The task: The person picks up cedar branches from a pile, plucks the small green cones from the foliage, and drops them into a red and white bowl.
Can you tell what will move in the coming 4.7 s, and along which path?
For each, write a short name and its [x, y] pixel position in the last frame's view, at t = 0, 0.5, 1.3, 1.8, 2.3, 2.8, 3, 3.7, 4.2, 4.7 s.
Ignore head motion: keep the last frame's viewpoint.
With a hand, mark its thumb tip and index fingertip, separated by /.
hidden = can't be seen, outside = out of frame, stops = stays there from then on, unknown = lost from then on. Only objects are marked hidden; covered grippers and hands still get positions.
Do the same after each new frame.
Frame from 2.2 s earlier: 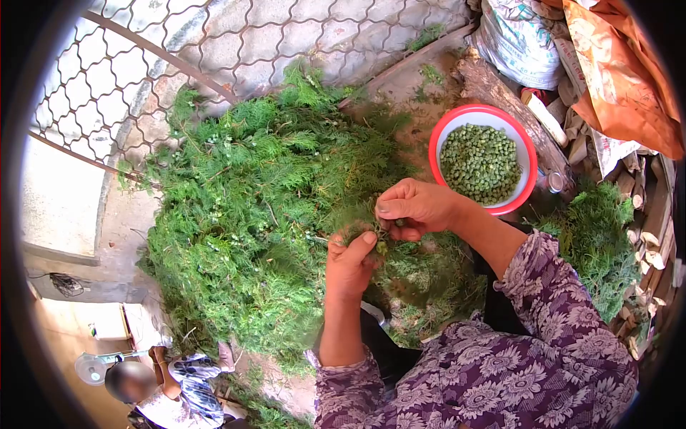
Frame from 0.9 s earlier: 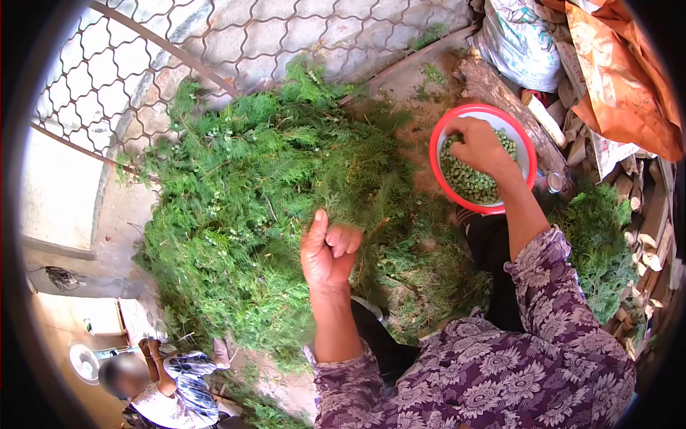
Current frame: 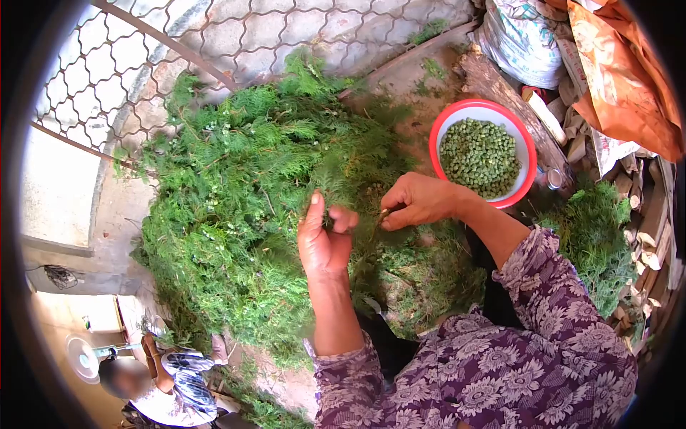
green cedar branch: [348, 198] [353, 183] [372, 174] [360, 165] [361, 165] [354, 172] [335, 170] [360, 166] [335, 182] [343, 182]
left hand: [315, 193]/[325, 202] [392, 204]/[327, 180] [345, 195]/[359, 187] [334, 192]/[347, 183] [354, 196]/[353, 186] [317, 199]/[319, 196] [310, 200]/[312, 196] [338, 202]/[340, 195] [299, 206]/[306, 197] [312, 204]/[321, 196]
right hand: [389, 226]/[397, 221] [395, 181]/[411, 182] [379, 232]/[369, 219] [393, 182]/[389, 165] [390, 194]/[387, 181] [403, 180]/[406, 172] [400, 168]/[397, 167] [362, 209]/[366, 210] [383, 192]/[379, 184] [368, 186]/[370, 192]

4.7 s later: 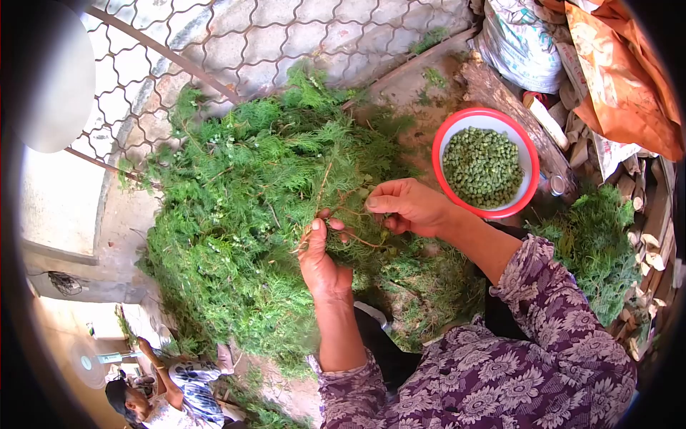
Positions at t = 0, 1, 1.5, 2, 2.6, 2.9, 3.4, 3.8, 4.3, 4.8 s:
green cedar branch: [345, 198] [338, 194] [338, 196] [317, 191] [351, 188] [344, 190] [347, 190] [326, 184] [312, 193] [329, 197]
left hand: [315, 221]/[324, 213] [301, 217]/[308, 209] [302, 210]/[309, 204] [279, 215]/[285, 207] [316, 208]/[324, 203] [309, 209]/[318, 202] [311, 209]/[320, 201] [290, 215]/[300, 207] [282, 217]/[291, 208] [300, 215]/[310, 207]
right hand: [370, 202]/[372, 209] [396, 166]/[394, 163] [382, 234]/[381, 231] [393, 200]/[392, 207] [395, 196]/[395, 195] [390, 227]/[388, 214] [396, 225]/[396, 221] [430, 230]/[431, 224] [459, 163]/[457, 151] [370, 243]/[364, 231]

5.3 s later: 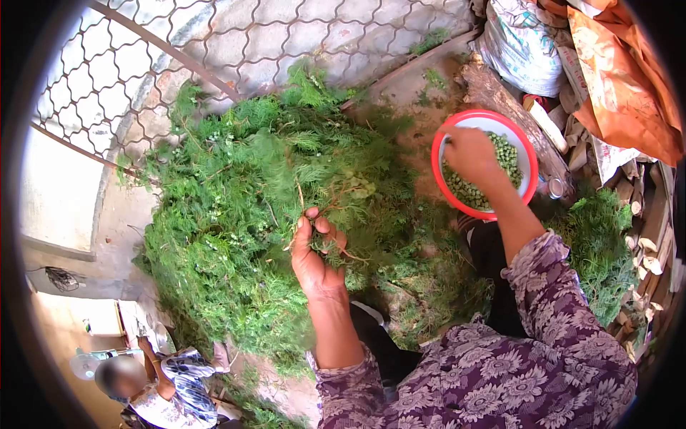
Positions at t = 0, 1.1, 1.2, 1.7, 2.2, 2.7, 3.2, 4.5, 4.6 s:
green cedar branch: [327, 197] [383, 180] [384, 183] [377, 204] [373, 209] stops
left hand: [299, 218]/[312, 211] [331, 220]/[318, 213] [373, 229]/[365, 219] [386, 224]/[371, 201] [374, 211]/[373, 205] [376, 208]/[377, 207] [361, 211]/[369, 209] [358, 216]/[367, 215] [362, 217]/[371, 216]
right hand: [448, 147]/[446, 138] [402, 157]/[396, 162] [400, 161]/[395, 166] [382, 193]/[377, 197] [415, 143]/[411, 156] [388, 212]/[392, 206] [395, 192]/[391, 196] [386, 202]/[377, 193] [385, 200]/[375, 189]

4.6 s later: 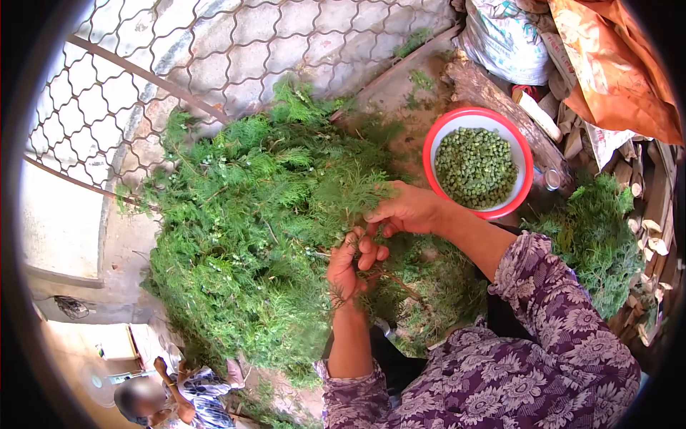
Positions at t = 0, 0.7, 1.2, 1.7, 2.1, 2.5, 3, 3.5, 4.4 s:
green cedar branch: [357, 228] [362, 226] [363, 223] [369, 218] [371, 220] [372, 219] [387, 223] [386, 223] [391, 234]
left hand: [348, 236]/[357, 234] [356, 234]/[365, 228] [360, 229]/[371, 217] [366, 226]/[374, 218] [372, 226]/[378, 223] [381, 232]/[386, 230] [385, 236]/[384, 212] [392, 227]/[397, 218] [394, 235]/[393, 235]
right hand: [369, 217]/[359, 206] [368, 210]/[361, 206] [371, 211]/[366, 208] [376, 214]/[376, 213] [418, 165]/[411, 151] [454, 134]/[452, 123] [395, 190]/[397, 194] [404, 197]/[398, 192] [408, 171]/[404, 166]

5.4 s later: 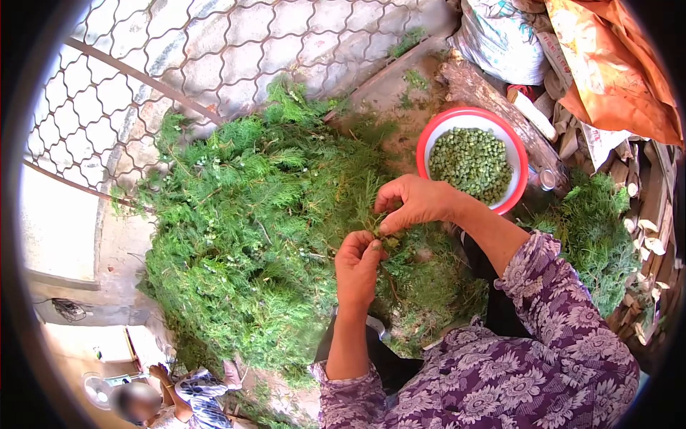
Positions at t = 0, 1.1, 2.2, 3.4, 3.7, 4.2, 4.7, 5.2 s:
green cedar branch: [375, 236] [370, 235] [372, 233] [363, 240] [363, 241] [362, 243] [369, 242] [358, 245]
left hand: [378, 241]/[377, 240] [370, 240]/[369, 239] [377, 235]/[377, 234] [360, 236]/[368, 231] [364, 233]/[373, 231] [360, 232]/[370, 230] [366, 235]/[372, 234] [348, 236]/[351, 233]
right hand: [386, 233]/[382, 216] [386, 197]/[377, 189] [381, 228]/[390, 225] [377, 227]/[370, 217] [382, 232]/[373, 224] [381, 218]/[378, 220] [374, 234]/[375, 230] [397, 193]/[392, 194]

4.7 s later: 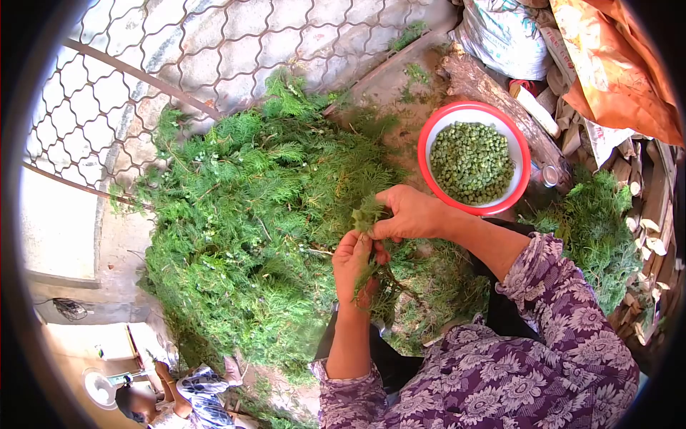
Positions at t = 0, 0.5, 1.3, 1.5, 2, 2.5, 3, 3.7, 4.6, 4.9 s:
green cedar branch: [369, 240] [357, 243] [364, 234] [364, 235] [346, 255] [295, 268] [330, 264] [598, 219] hidden hidden
left hand: [366, 233]/[372, 232] [347, 233]/[351, 231] [364, 229]/[366, 228] [365, 231]/[367, 228] [326, 242]/[334, 238] [274, 263]/[280, 252] [293, 251]/[301, 233] [288, 244]/[297, 230] [393, 324]/[384, 311] [399, 330]/[391, 306]
right hand: [374, 232]/[375, 228] [398, 190]/[393, 191] [366, 224]/[369, 210] [370, 222]/[371, 213] [426, 151]/[423, 145] [429, 163]/[429, 150] [386, 266]/[390, 269] [617, 236]/[610, 236] [431, 217]/[432, 213] [413, 230]/[411, 223]

